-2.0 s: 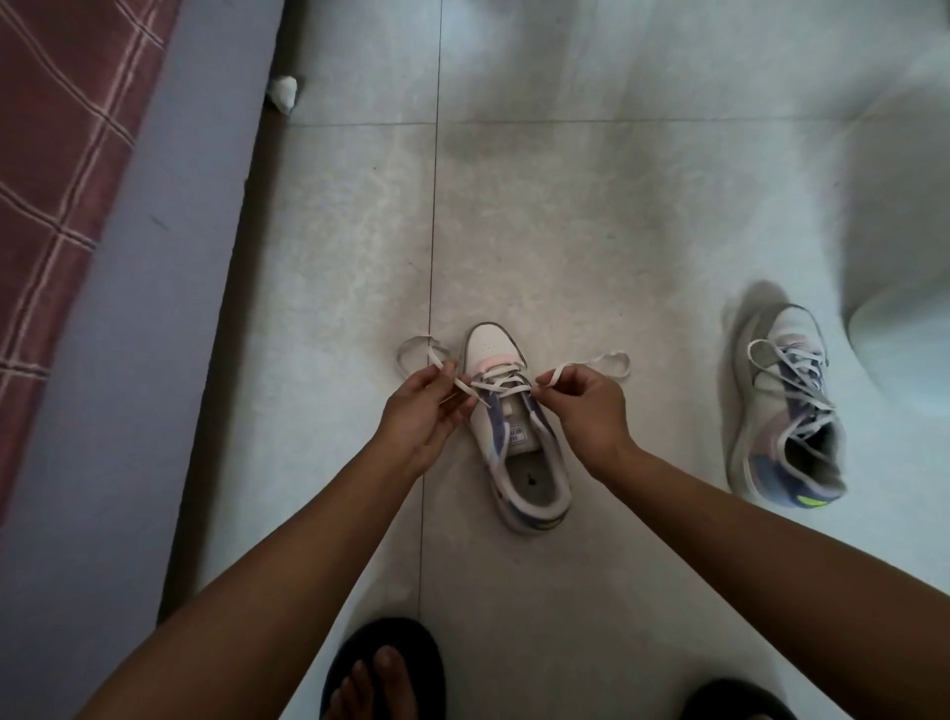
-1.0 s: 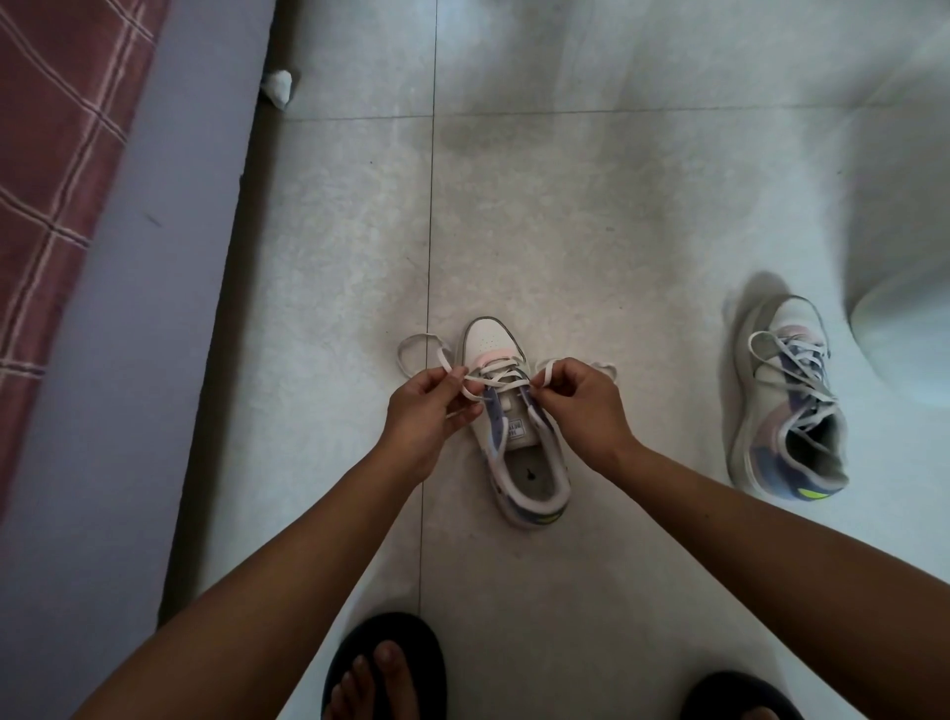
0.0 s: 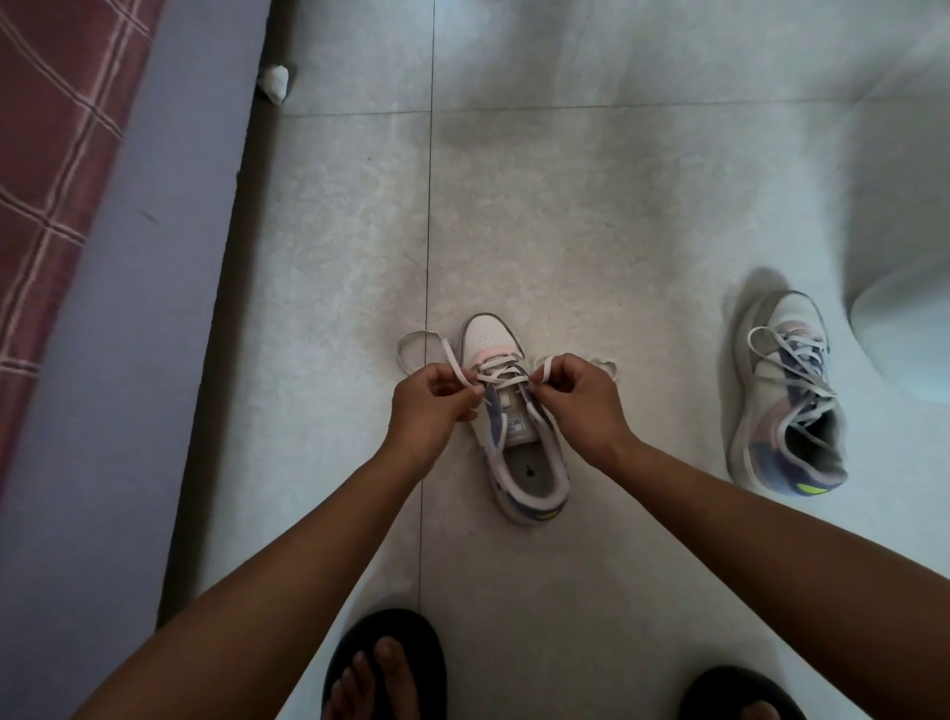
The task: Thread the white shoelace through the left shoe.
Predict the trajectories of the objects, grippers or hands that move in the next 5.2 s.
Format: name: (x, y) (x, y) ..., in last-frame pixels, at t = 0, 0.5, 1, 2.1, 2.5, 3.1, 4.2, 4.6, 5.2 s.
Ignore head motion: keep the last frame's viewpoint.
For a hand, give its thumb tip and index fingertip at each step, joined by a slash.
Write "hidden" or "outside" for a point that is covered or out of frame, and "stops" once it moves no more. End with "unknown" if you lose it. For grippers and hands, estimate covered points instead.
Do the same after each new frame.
left hand: (479, 390)/(478, 378) (476, 386)/(470, 379) (478, 391)/(474, 387) (487, 418)/(501, 418) (483, 415)/(507, 409) (497, 423)/(501, 407) (503, 454)/(466, 415) (504, 454)/(483, 434) (503, 450)/(480, 442)
right hand: (533, 387)/(538, 386) (532, 387)/(537, 386) (534, 387)/(536, 385) (525, 395)/(516, 374) (528, 388)/(520, 374) (530, 411)/(531, 404) (522, 419)/(514, 405) (514, 401)/(509, 376) (510, 397)/(512, 397)

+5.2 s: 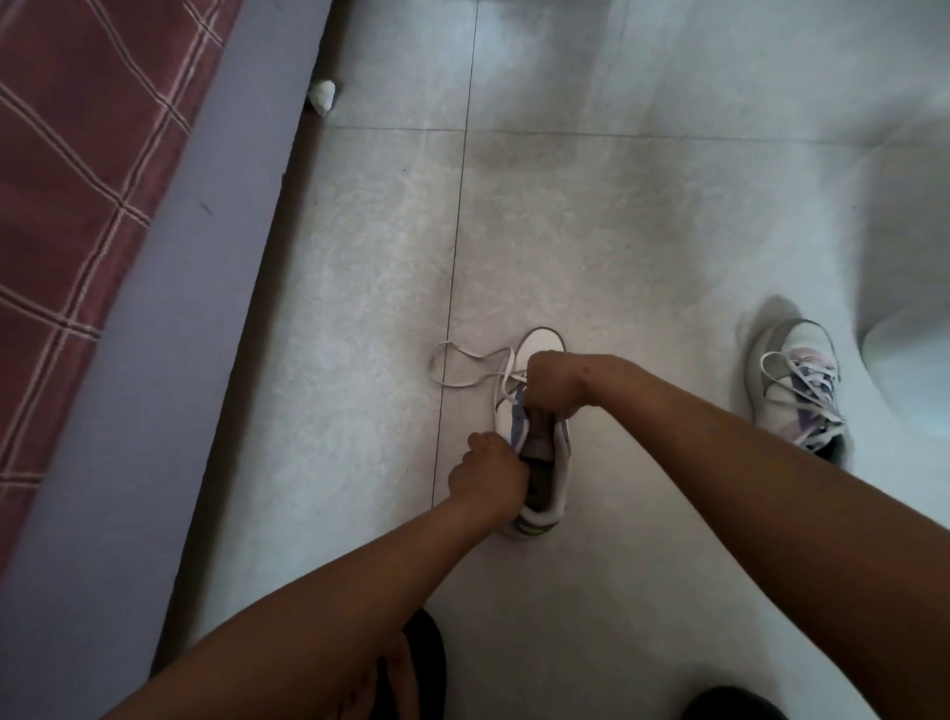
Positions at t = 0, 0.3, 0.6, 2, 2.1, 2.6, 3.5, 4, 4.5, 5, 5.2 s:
white sneaker with pink and purple panels: (534, 432) (533, 431) (532, 432) (534, 429) (530, 427) (533, 399) (538, 402) (533, 401) (534, 409) stops
white shoelace: (515, 380) (529, 383) (525, 378) (533, 382) (524, 380) (562, 425) (557, 382) (545, 435) stops
left hand: (515, 453)/(493, 445) (527, 439)/(492, 402) (537, 415)/(532, 389) (573, 499)/(507, 413) (567, 473)/(514, 409) (545, 428)/(498, 373) (549, 439)/(505, 404) (561, 437)/(501, 407) (538, 369)/(536, 364) (543, 373)/(545, 359) (524, 373)/(525, 376)
right hand: (526, 400)/(528, 401) (540, 381)/(546, 377) (547, 402)/(543, 391) (532, 397)/(523, 393) (529, 408)/(518, 400) (581, 544)/(558, 548) (548, 430)/(544, 466) (531, 585)/(546, 580) (551, 373)/(552, 368) (560, 376)/(565, 377) (556, 381)/(563, 383)

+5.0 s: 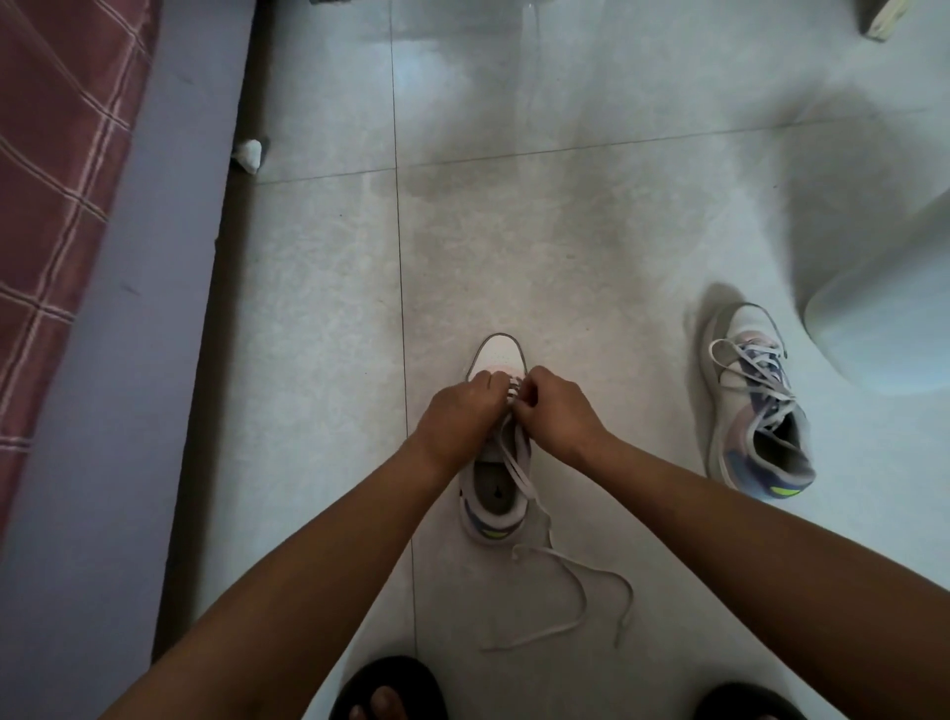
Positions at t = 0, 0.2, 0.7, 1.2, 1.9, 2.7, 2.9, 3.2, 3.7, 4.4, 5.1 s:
white sneaker with pink and purple panels: (496, 438) (496, 441) (495, 444) (497, 446) (497, 451) (497, 458) (494, 458) (493, 461) (493, 461) (503, 464) (511, 436)
white shoelace: (517, 465) (514, 466) (513, 467) (508, 455) (512, 475) (495, 468) (475, 432) (498, 419) (506, 418) (527, 438) (535, 427)
left hand: (500, 398)/(501, 383) (481, 400)/(483, 403) (477, 422)/(480, 410) (490, 479)/(455, 433) (474, 469)/(462, 470) (490, 457)/(499, 494) (435, 400)/(444, 432) (390, 361)/(388, 358) (477, 396)/(471, 421) (537, 423)/(532, 434) (530, 431)/(522, 434)
right hand: (517, 398)/(521, 399) (513, 404)/(521, 405) (511, 401)/(519, 401) (512, 481)/(531, 470) (519, 503)/(504, 511) (506, 449)/(492, 424) (496, 450)/(497, 442) (515, 428)/(515, 433) (568, 425)/(567, 438) (506, 369)/(488, 403) (623, 409)/(616, 423)

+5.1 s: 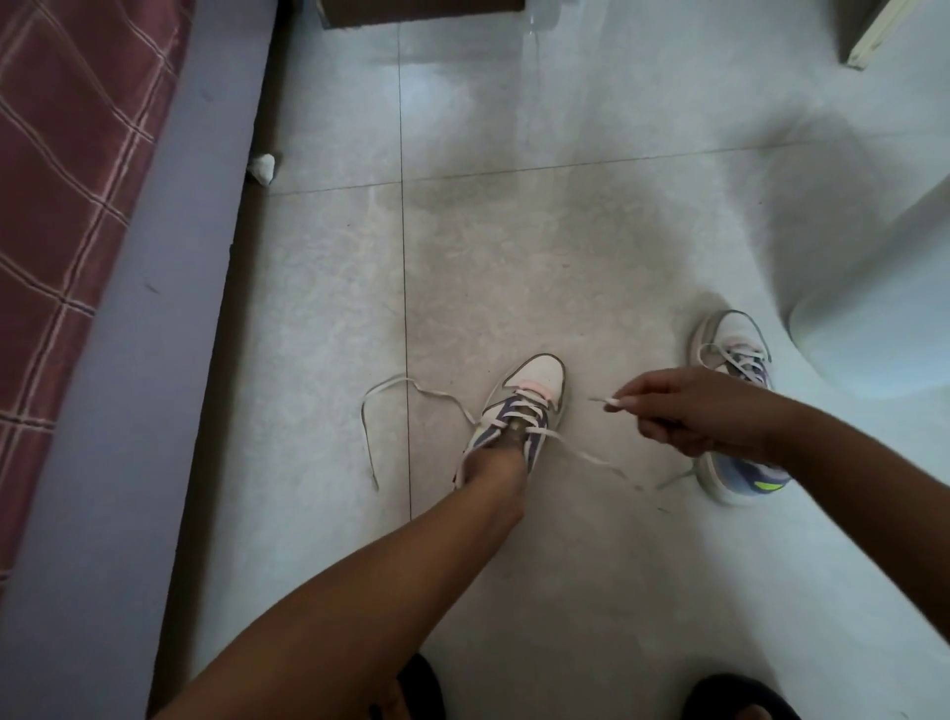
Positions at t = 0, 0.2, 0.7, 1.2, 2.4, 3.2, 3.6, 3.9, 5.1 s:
white sneaker with pink and purple panels: (508, 434) (514, 433) (527, 403) (522, 401) (525, 435) (508, 478) (514, 486) stops
white shoelace: (530, 420) (539, 417) (544, 391) (541, 389) (549, 423) (522, 463) (522, 464) (518, 456) (526, 455)
left hand: (526, 427)/(519, 431) (529, 437)/(522, 422) (536, 429)/(533, 416) (537, 423)/(532, 405) (545, 452)/(541, 435) (494, 417)/(491, 439) (494, 411)/(482, 432) (489, 398)/(480, 422) (505, 408)/(506, 434)
right hand: (612, 403)/(606, 416) (567, 400)/(568, 409) (558, 405)/(556, 408) (557, 417)/(554, 417) (559, 426)/(552, 408) (601, 375)/(592, 359) (552, 424)/(563, 424) (587, 423)/(601, 422) (554, 349)/(543, 362)

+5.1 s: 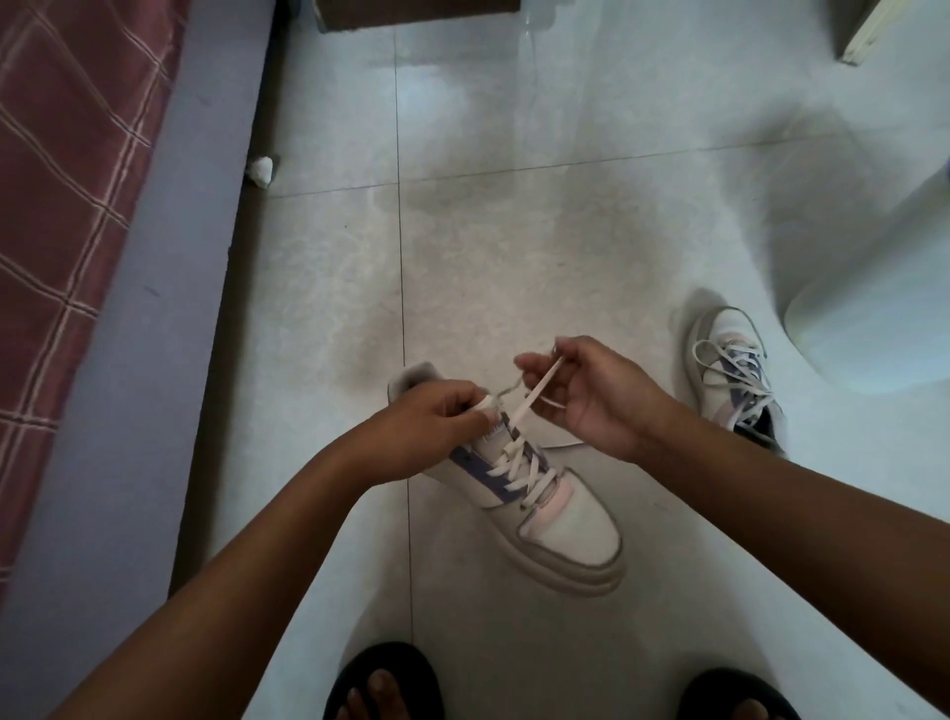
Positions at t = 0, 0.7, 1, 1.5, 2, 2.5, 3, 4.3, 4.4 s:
white sneaker with pink and purple panels: (512, 477) (369, 522) (386, 505) (480, 467) (494, 464) (501, 441) (506, 441) (468, 443) (481, 477)
white shoelace: (520, 451) (414, 464) (412, 443) (467, 443) (488, 444) (506, 419) (512, 428) (471, 413) (479, 440)
left hand: (498, 405)/(500, 431) (390, 441)/(387, 458) (397, 416)/(393, 440) (469, 347)/(443, 386) (476, 341)/(449, 385) (478, 330)/(472, 383) (474, 335)/(483, 381) (483, 457)/(491, 446) (496, 489)/(506, 480)
right hand: (547, 346)/(535, 359) (727, 238)/(717, 237) (685, 237)/(670, 240) (479, 414)/(478, 406) (478, 416)/(480, 412) (492, 383)/(497, 357) (500, 403)/(500, 397) (484, 432)/(504, 443) (493, 451)/(508, 463)

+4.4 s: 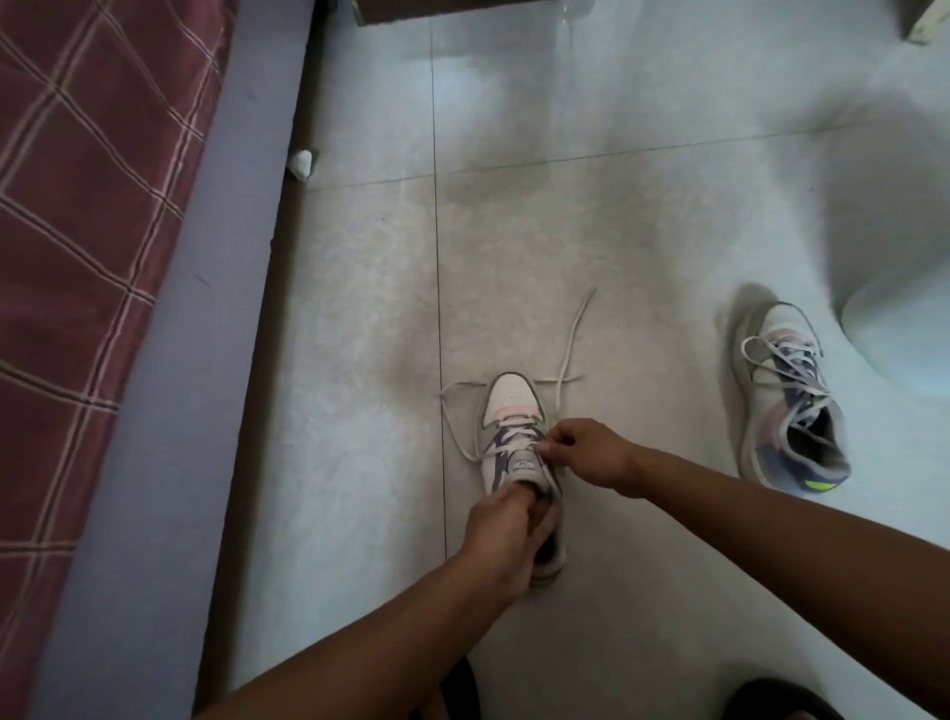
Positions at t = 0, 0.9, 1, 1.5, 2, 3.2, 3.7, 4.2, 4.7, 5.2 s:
left hand: (536, 485)/(547, 476) (495, 427)/(491, 454) (476, 398)/(473, 436) (318, 285)/(333, 324) (420, 401)/(442, 422) (475, 450)/(475, 444) (488, 459)/(486, 451) (504, 468)/(501, 467) (517, 488)/(507, 449) (505, 475)/(506, 456)
right hand: (533, 446)/(548, 458) (596, 436)/(609, 462) (618, 420)/(633, 452) (830, 245)/(827, 273) (596, 404)/(591, 407) (546, 466)/(556, 458) (547, 462)/(551, 452) (545, 456)/(562, 460) (530, 471)/(529, 450) (544, 469)/(533, 450)

